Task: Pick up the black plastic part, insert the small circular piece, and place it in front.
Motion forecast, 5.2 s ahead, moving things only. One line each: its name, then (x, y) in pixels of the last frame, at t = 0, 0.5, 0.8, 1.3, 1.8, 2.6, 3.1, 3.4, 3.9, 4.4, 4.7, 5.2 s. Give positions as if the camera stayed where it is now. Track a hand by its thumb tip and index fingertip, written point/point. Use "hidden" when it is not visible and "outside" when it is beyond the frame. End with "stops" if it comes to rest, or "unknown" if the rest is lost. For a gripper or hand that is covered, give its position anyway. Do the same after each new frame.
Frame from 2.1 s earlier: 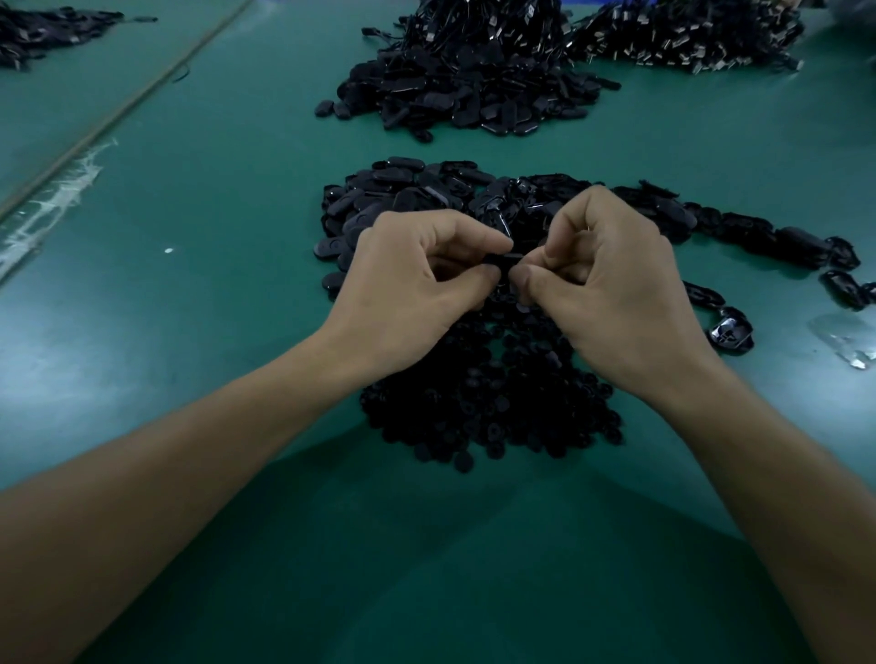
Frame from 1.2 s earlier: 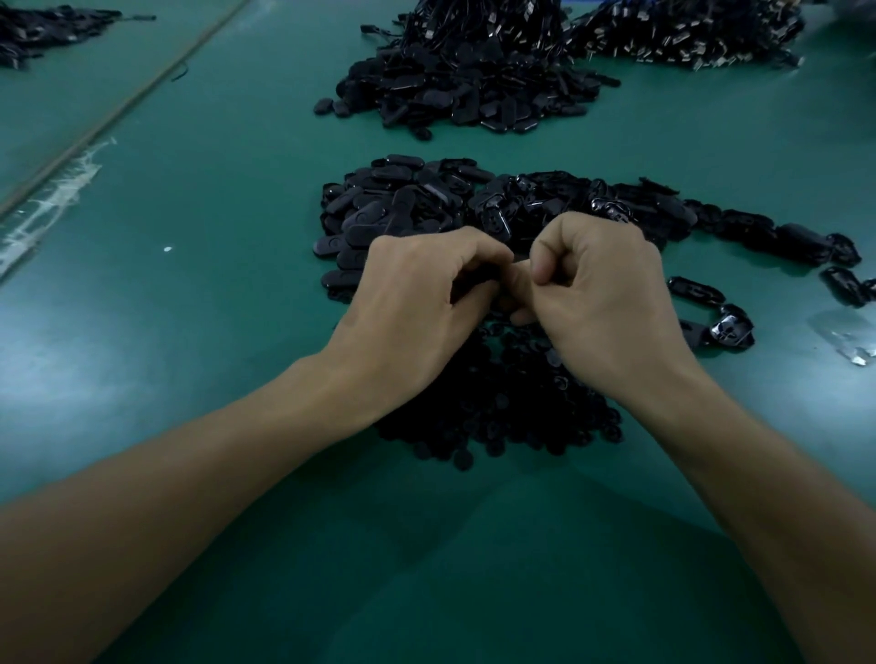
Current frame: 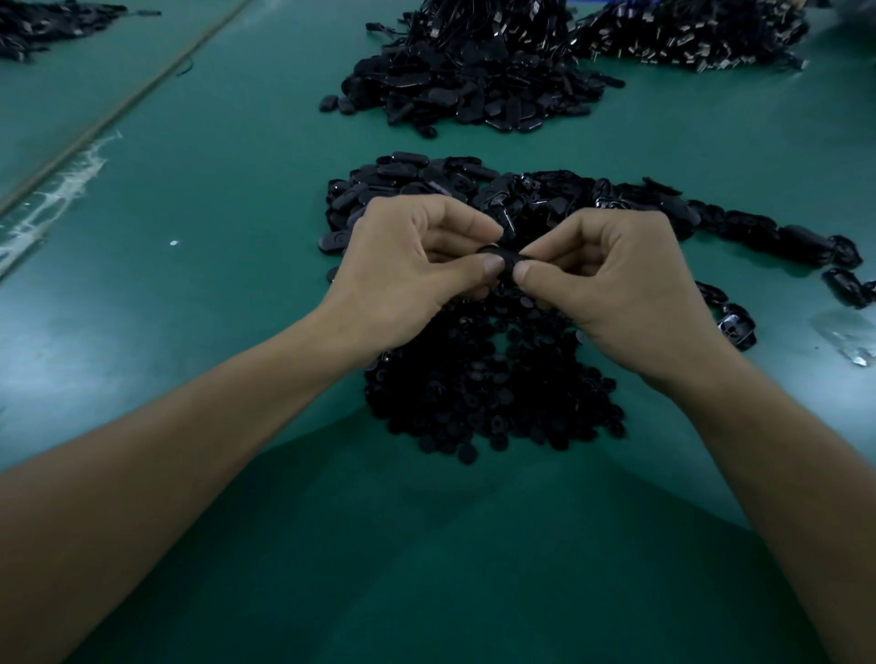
black oval plastic shell: (502, 259) (506, 263) (500, 262) (412, 197) (405, 207) hidden hidden hidden hidden hidden hidden hidden
black oval plastic shell: (689, 328) (689, 328) (689, 328) (689, 328) (671, 323) (593, 258) (496, 251) (475, 233) (473, 232) (478, 237) (489, 247) (501, 253)
small black round button: hidden hidden hidden hidden hidden hidden hidden (527, 331) (552, 258) (585, 216) (551, 240) (522, 244)
left hand: (496, 265)/(493, 240) (502, 272)/(500, 246) (500, 269)/(500, 248) (397, 204)/(405, 176) (400, 209)/(393, 190) (491, 234)/(486, 223) (482, 246)/(486, 230) (462, 227)/(467, 218) (459, 225)/(464, 214) (464, 229)/(469, 219) (475, 242)/(480, 232) (489, 262)/(495, 239)
right hand: (508, 268)/(521, 266) (516, 271)/(525, 275) (510, 269)/(520, 270) (625, 285)/(630, 287) (662, 363)/(665, 325) (598, 261)/(580, 250) (531, 275)/(548, 265) (522, 327)/(531, 326) (549, 272)/(551, 247) (587, 213)/(587, 213) (554, 240)/(546, 231) (523, 249)/(529, 233)

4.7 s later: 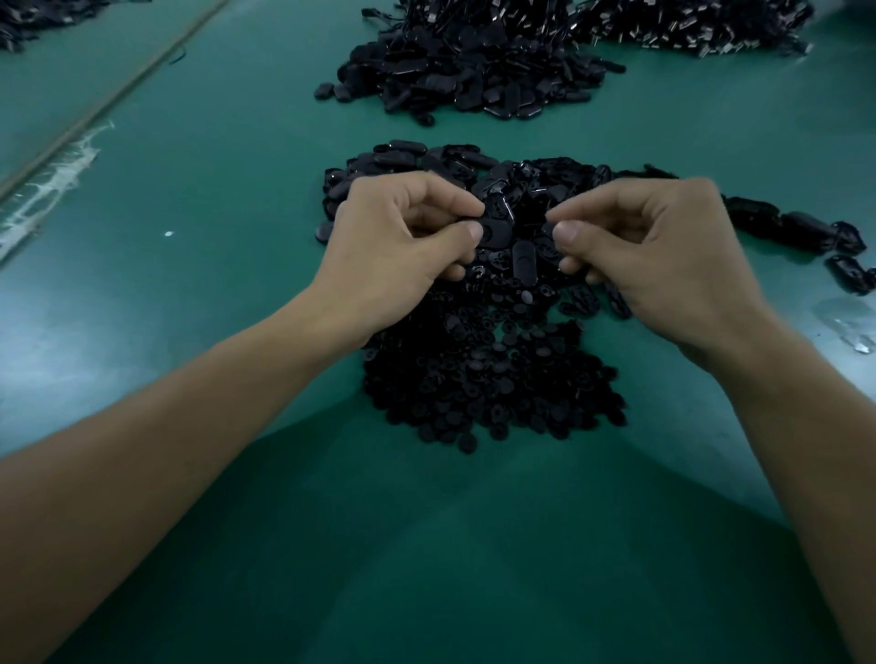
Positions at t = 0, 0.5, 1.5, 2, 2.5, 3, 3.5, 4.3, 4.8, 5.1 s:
black oval plastic shell: (487, 233) (498, 238) (501, 242) (486, 254) (495, 248) (492, 237) (493, 235) (486, 229) (493, 245) (499, 239)
small black round button: (550, 227) (521, 231) hidden hidden hidden hidden hidden hidden hidden hidden
left hand: (474, 230)/(479, 220) (488, 250)/(493, 227) (505, 255)/(513, 228) (492, 262)/(504, 233) (493, 264)/(504, 230) (497, 258)/(496, 225) (505, 258)/(502, 223) (502, 240)/(496, 215) (503, 261)/(498, 226) (503, 256)/(492, 221)
right hand: (554, 227)/(546, 218) (522, 237)/(528, 220) (515, 247)/(521, 235) (524, 260)/(525, 258) (511, 246)/(511, 227) (511, 245)/(513, 233) (514, 238)/(511, 230) (516, 236)/(498, 213) (515, 246)/(504, 227) (512, 257)/(515, 243)

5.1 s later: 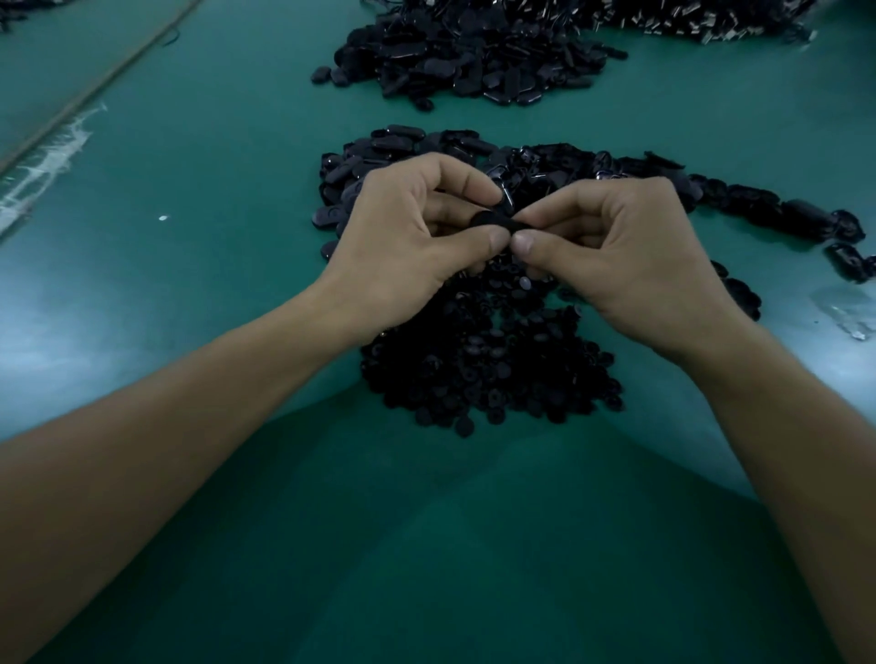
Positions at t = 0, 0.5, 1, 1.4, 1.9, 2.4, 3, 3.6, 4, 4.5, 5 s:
black oval plastic shell: (498, 223) (496, 230) (492, 217) (398, 184) (389, 187) hidden hidden hidden hidden hidden hidden
black oval plastic shell: hidden hidden hidden hidden (609, 266) (537, 240) (511, 226) (485, 214) (489, 215) (490, 223) (489, 229)
small black round button: hidden hidden hidden hidden hidden hidden hidden hidden (516, 294) (515, 272) (505, 269)
left hand: (502, 241)/(491, 204) (501, 246)/(502, 218) (482, 225)/(479, 202) (396, 183)/(391, 156) (402, 177)/(382, 166) (516, 208)/(503, 242) (491, 239)/(504, 216) (470, 223)/(475, 194) (476, 222)/(479, 201) (475, 232)/(479, 209) (474, 234)/(476, 216)
right hand: (511, 242)/(514, 228) (509, 239)/(514, 238) (535, 221)/(511, 204) (595, 274)/(604, 262) (599, 273)/(600, 264) (514, 255)/(524, 243) (524, 240)/(533, 215) (507, 293)/(511, 293) (513, 290)/(514, 293) (522, 262)/(514, 277) (509, 261)/(502, 275)

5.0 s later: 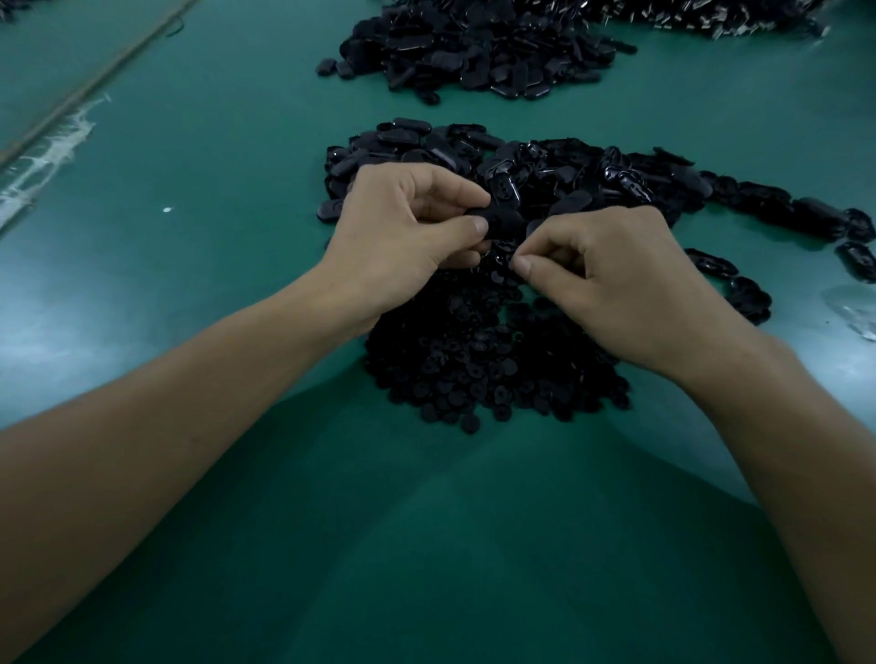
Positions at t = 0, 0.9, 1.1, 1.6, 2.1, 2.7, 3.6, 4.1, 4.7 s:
small black round button: (512, 264) (530, 228) (525, 221) hidden hidden hidden hidden hidden hidden
left hand: (481, 229)/(484, 210) (481, 232)/(484, 213) (479, 231)/(482, 210) (507, 245)/(503, 210) (508, 250)/(513, 211) (499, 239)/(515, 200) (507, 246)/(507, 199) (511, 253)/(511, 221) (506, 257)/(508, 237)
right hand: (516, 256)/(509, 270) (536, 226)/(526, 222) (536, 220)/(513, 195) (519, 225)/(514, 213) (524, 233)/(567, 201) (518, 235)/(556, 224) (519, 236)/(516, 220) (519, 242)/(525, 232) (514, 248)/(519, 241)

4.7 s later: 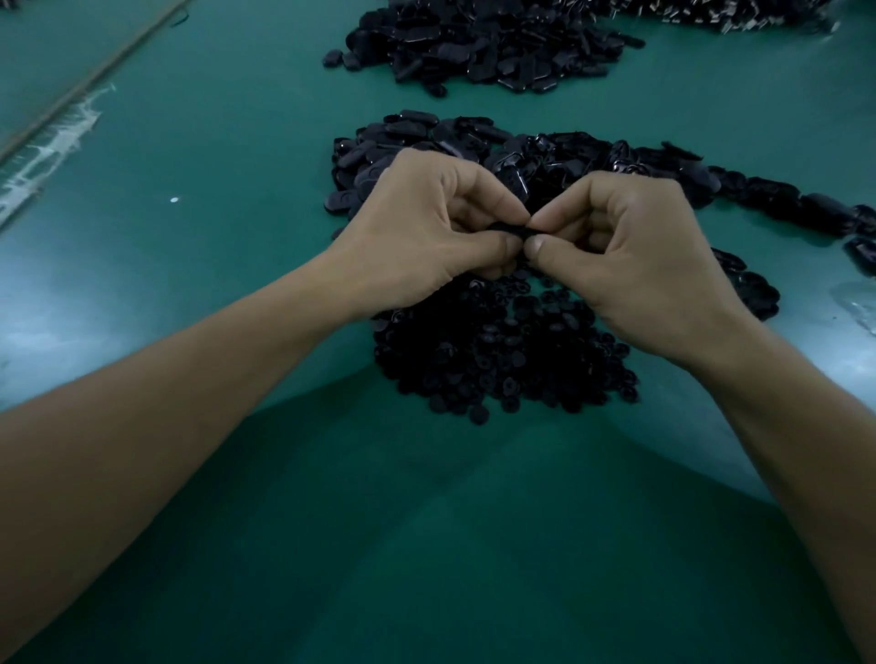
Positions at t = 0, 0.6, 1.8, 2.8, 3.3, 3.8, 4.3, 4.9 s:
black oval plastic shell: (512, 230) (434, 173) hidden hidden hidden hidden hidden hidden
black oval plastic shell: hidden hidden (537, 229) (502, 192) (498, 203) (502, 207) (514, 214) (526, 215)
small black round button: hidden hidden hidden (510, 307) (517, 253) (521, 234) (530, 218) hidden
left hand: (516, 249)/(519, 228) (441, 169)/(426, 149) (525, 211)/(518, 241) (484, 197)/(491, 181) (489, 211)/(488, 193) (490, 215)/(495, 196) (506, 229)/(517, 202) (520, 234)/(533, 204)
right hand: (524, 240)/(530, 232) (597, 274)/(605, 261) (535, 230)/(533, 189) (503, 304)/(517, 303) (519, 245)/(527, 246) (530, 228)/(511, 219) (536, 220)/(529, 208) (539, 219)/(578, 207)

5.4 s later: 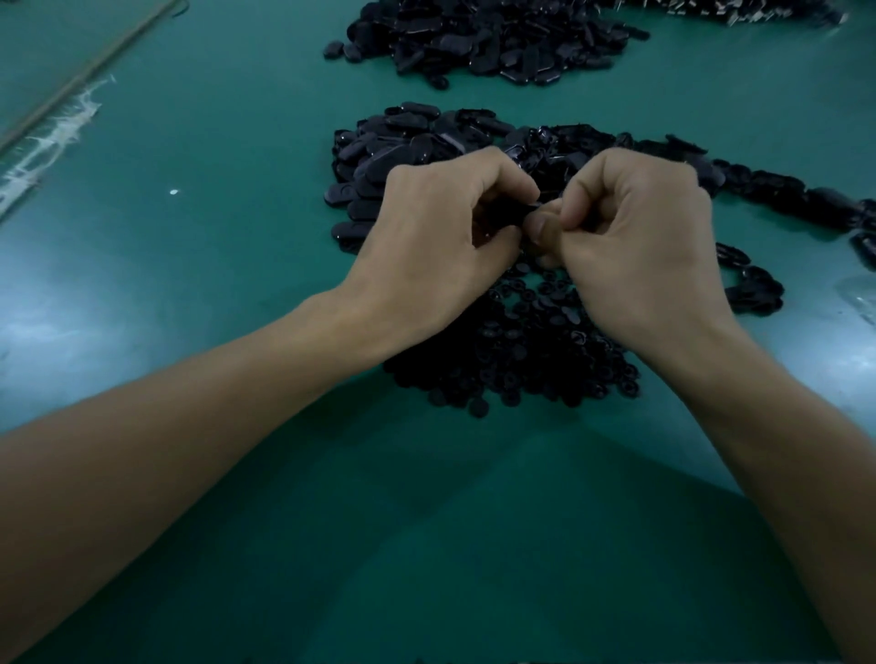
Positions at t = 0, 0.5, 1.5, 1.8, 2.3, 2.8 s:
right hand: (534, 218)/(562, 224) (526, 231)/(531, 227) (535, 222)/(535, 210) (533, 222)/(537, 214) (533, 227)/(535, 211) (534, 221)/(541, 219)

